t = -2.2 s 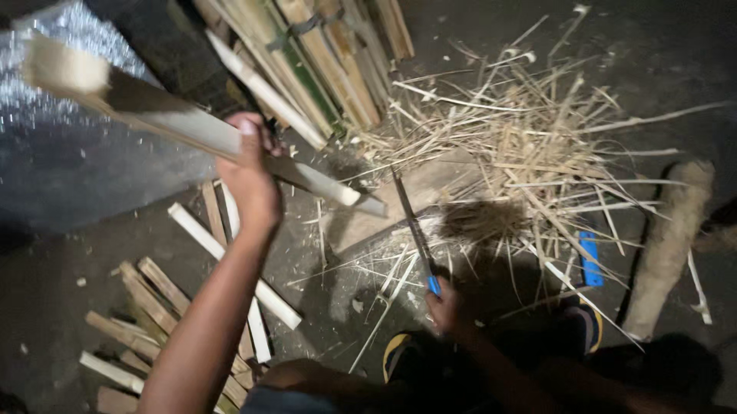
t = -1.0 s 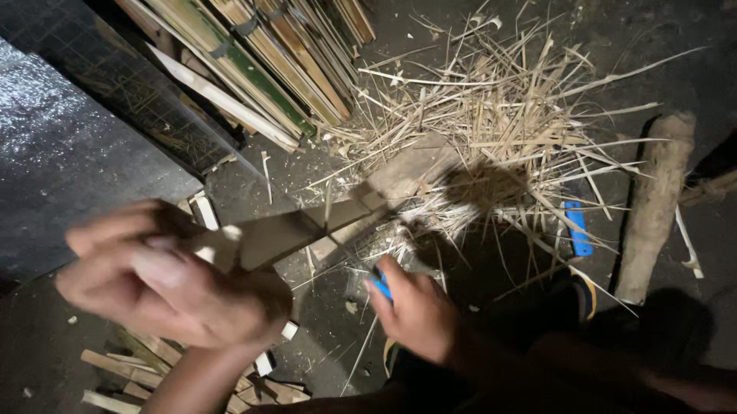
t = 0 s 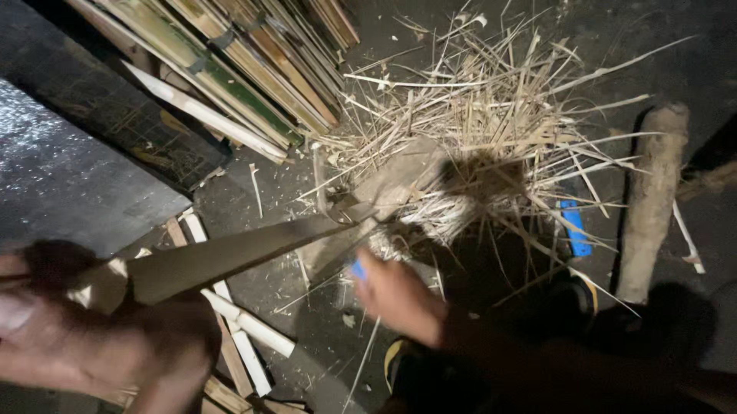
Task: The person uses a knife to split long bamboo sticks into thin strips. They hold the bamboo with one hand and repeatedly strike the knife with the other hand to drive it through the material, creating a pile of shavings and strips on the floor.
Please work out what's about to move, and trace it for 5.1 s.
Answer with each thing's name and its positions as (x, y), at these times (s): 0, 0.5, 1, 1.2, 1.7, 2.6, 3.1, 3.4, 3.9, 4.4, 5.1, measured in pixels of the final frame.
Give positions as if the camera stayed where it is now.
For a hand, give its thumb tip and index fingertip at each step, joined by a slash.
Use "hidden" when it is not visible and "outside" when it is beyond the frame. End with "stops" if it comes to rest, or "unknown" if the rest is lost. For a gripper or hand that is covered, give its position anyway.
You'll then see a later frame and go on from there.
long knife with blue handle: (334, 239) (374, 232) (297, 299) (272, 214) (352, 226) (406, 211) (292, 220) (349, 237) (363, 205) (392, 210) (335, 241)
pale split bamboo slat: (225, 255) (240, 275) (285, 311) (278, 308) (263, 307) (243, 235) (286, 279) (255, 272) (226, 249) (235, 264) (238, 264)
left hand: (51, 300)/(66, 271) (38, 310)/(82, 286) (137, 379)/(190, 357) (136, 374)/(194, 353) (87, 368)/(158, 354) (32, 301)/(118, 310) (141, 401)/(199, 393) (41, 383)/(132, 393) outside/(66, 325) outside/(81, 327) (5, 337)/(105, 323)
right hand: (366, 281)/(362, 259) (397, 266)/(399, 256) (346, 350)/(356, 322) (351, 313)/(358, 292) (372, 265)/(378, 254) (424, 255)/(426, 253) (371, 311)/(373, 319) (375, 265)/(384, 277) (383, 231)/(390, 237) (417, 245)/(418, 245) (354, 281)/(359, 294)

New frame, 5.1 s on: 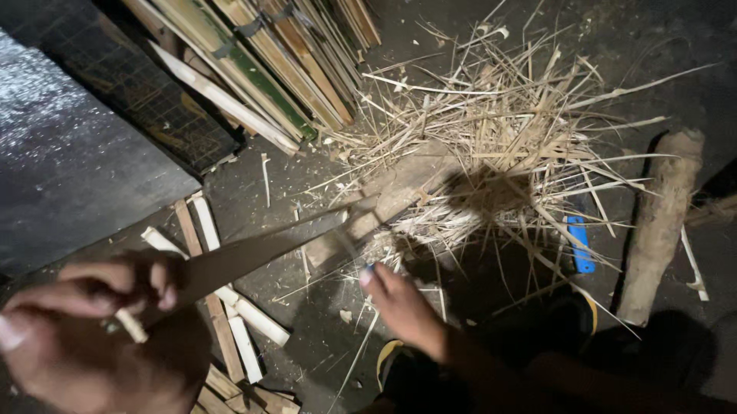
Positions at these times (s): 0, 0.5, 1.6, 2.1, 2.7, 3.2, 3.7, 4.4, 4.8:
long knife with blue handle: (343, 236) (390, 216) (378, 217) (366, 228) (343, 226) (391, 218) (457, 214) (324, 244) (334, 232)
pale split bamboo slat: (248, 255) (220, 243) (206, 218) (215, 232) (206, 212) (215, 217) (304, 237) (228, 234) (223, 228)
left hand: (12, 315)/(111, 306) (0, 280)/(54, 277) (93, 229)/(47, 231) (161, 225)/(72, 237) (130, 214)/(75, 212) (85, 200)/(58, 181) (313, 212)/(318, 201) (54, 222)/(102, 206) (70, 256)/(114, 237)
right hand: (360, 278)/(364, 291) (410, 250)/(411, 257) (395, 246)/(402, 260) (395, 268)/(396, 281) (373, 270)/(370, 274) (408, 251)/(409, 261) (466, 260)/(463, 272) (354, 286)/(354, 283) (360, 280)/(366, 284)

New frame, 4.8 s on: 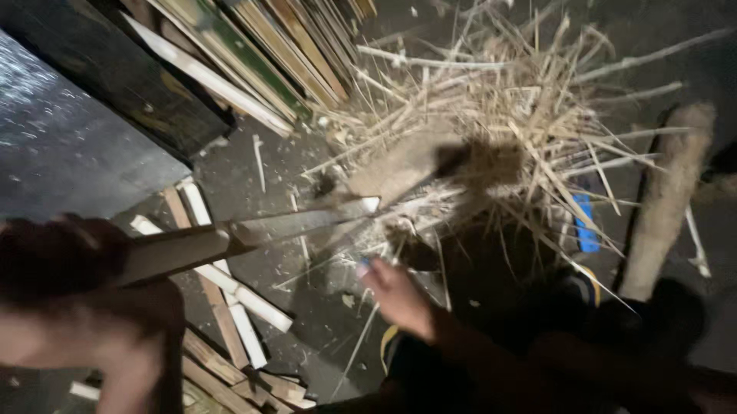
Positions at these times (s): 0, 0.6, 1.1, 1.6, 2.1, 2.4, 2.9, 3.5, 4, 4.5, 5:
long knife with blue handle: (334, 233) (307, 237) (341, 231) (321, 232) (378, 209) (389, 225) (312, 240) (383, 212) (389, 224) (390, 220) (385, 213)
pale split bamboo slat: (219, 241) (231, 228) (225, 236) (249, 238) (226, 239) (228, 244) (202, 242) (206, 209) (208, 216) (209, 211) (213, 223)
left hand: (47, 283)/(99, 256) (64, 265)/(103, 252) (60, 258)/(98, 250) (83, 275)/(112, 270) (78, 265)/(97, 264) (63, 266)/(78, 264) (48, 301)/(67, 282) (16, 248)/(60, 240) (26, 238)/(56, 227) (38, 203)/(61, 206) (58, 251)/(94, 247)
right hand: (362, 283)/(367, 286) (359, 263)/(363, 272) (374, 254)/(377, 258) (356, 273)/(361, 282) (392, 249)/(395, 258) (397, 262)/(399, 268) (385, 294)/(388, 306) (407, 250)/(411, 259) (412, 260)/(417, 268) (404, 253)/(402, 267) (410, 254)/(417, 274)

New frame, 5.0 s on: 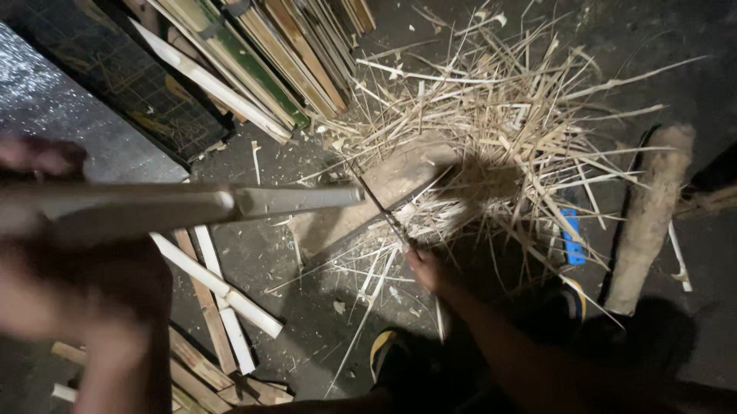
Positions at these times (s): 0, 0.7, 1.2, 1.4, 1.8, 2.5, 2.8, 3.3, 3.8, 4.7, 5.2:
long knife with blue handle: (381, 208) (331, 239) (321, 229) (355, 220) (203, 225) (380, 210) (396, 204) (377, 198) (379, 203) (364, 231) (311, 280)
pale split bamboo slat: (213, 205) (221, 238) (209, 235) (202, 236) (215, 228) (195, 221) (159, 289) (127, 325) stops
pale split bamboo slat: (214, 283) (214, 283) (214, 283) (214, 283) (214, 283) (214, 283) (214, 283) (214, 283) (81, 232) (142, 369) (282, 356)
left hand: (71, 212)/(102, 214) (59, 276)/(101, 276) (85, 271)/(67, 278) (58, 274)/(81, 278) (56, 288)/(66, 306) (131, 283)/(142, 304) (212, 301)/(201, 312) (246, 302)/(234, 308) (217, 264)/(211, 261) outside/(27, 261) (102, 332)/(63, 368)
right hand: (406, 248)/(412, 268) (355, 279)/(353, 282) (353, 262)/(354, 270) (360, 259)/(364, 268) (347, 301)/(350, 305) (400, 241)/(402, 253) (413, 249)/(416, 256) (403, 246)/(405, 244) (407, 253)/(409, 252) (391, 284)/(394, 261) (352, 344)/(360, 318)

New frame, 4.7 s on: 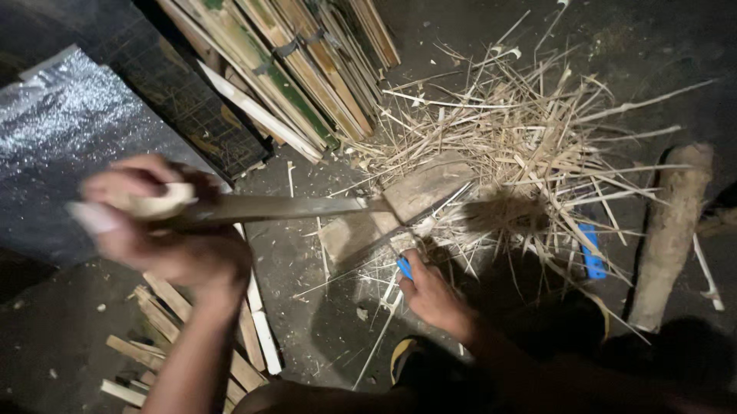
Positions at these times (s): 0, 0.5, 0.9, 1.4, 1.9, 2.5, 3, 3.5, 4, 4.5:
long knife with blue handle: (378, 228) (333, 250) (369, 229) (358, 203) (393, 223) (324, 270) (258, 250) (386, 241) (415, 225) (336, 283)
pale split bamboo slat: (253, 208) (338, 209) (333, 206) (303, 203) (279, 218) (336, 225) (330, 215) (297, 229) (336, 196) (329, 239)
left hand: (101, 204)/(149, 194) (198, 238)/(169, 265) (207, 238)/(166, 250) (157, 234)/(158, 236) (161, 244)/(143, 257) (253, 288)/(227, 274) (212, 264)/(185, 265) (141, 235)/(146, 239) (193, 228)/(218, 255) (195, 293)/(223, 297)
right hand: (402, 276)/(405, 256) (366, 303)/(373, 284) (392, 276)/(393, 262) (395, 248)/(401, 245) (412, 256)/(416, 251) (368, 319)/(373, 301) (376, 299)/(381, 292) (412, 264)/(416, 257) (430, 266)/(431, 276) (383, 322)/(379, 330)

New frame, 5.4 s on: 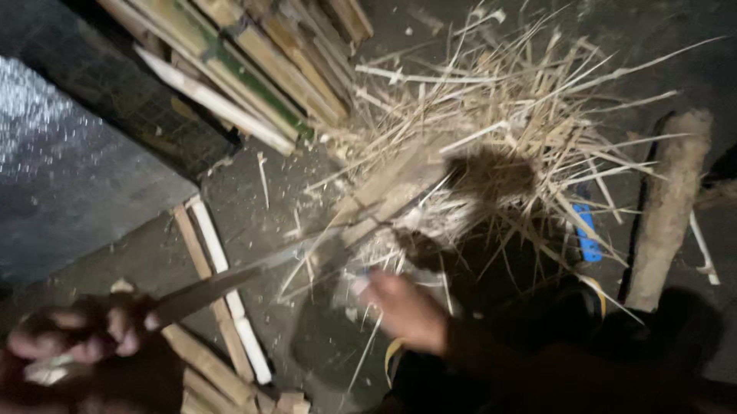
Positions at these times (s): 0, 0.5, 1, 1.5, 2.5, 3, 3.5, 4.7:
long knife with blue handle: (317, 255) (390, 211) (390, 217) (344, 265) (379, 233) (307, 296) (353, 239) (425, 212)
pale split bamboo slat: (225, 282) (219, 277) (201, 282) (220, 282) (213, 280) (223, 293) (199, 275) (170, 248)
left hand: (22, 334)/(68, 348) outside/(38, 336) outside (134, 313)/(70, 331) (123, 293)/(46, 312) (137, 312)/(54, 338) (37, 311)/(16, 321) (172, 230)/(204, 227)
right hand: (376, 292)/(374, 300) (406, 256)/(405, 255) (422, 262)/(426, 273) (370, 305)/(372, 319) (404, 268)/(402, 275) (369, 338)/(369, 346) (390, 266)/(385, 271) (436, 259)/(436, 276)

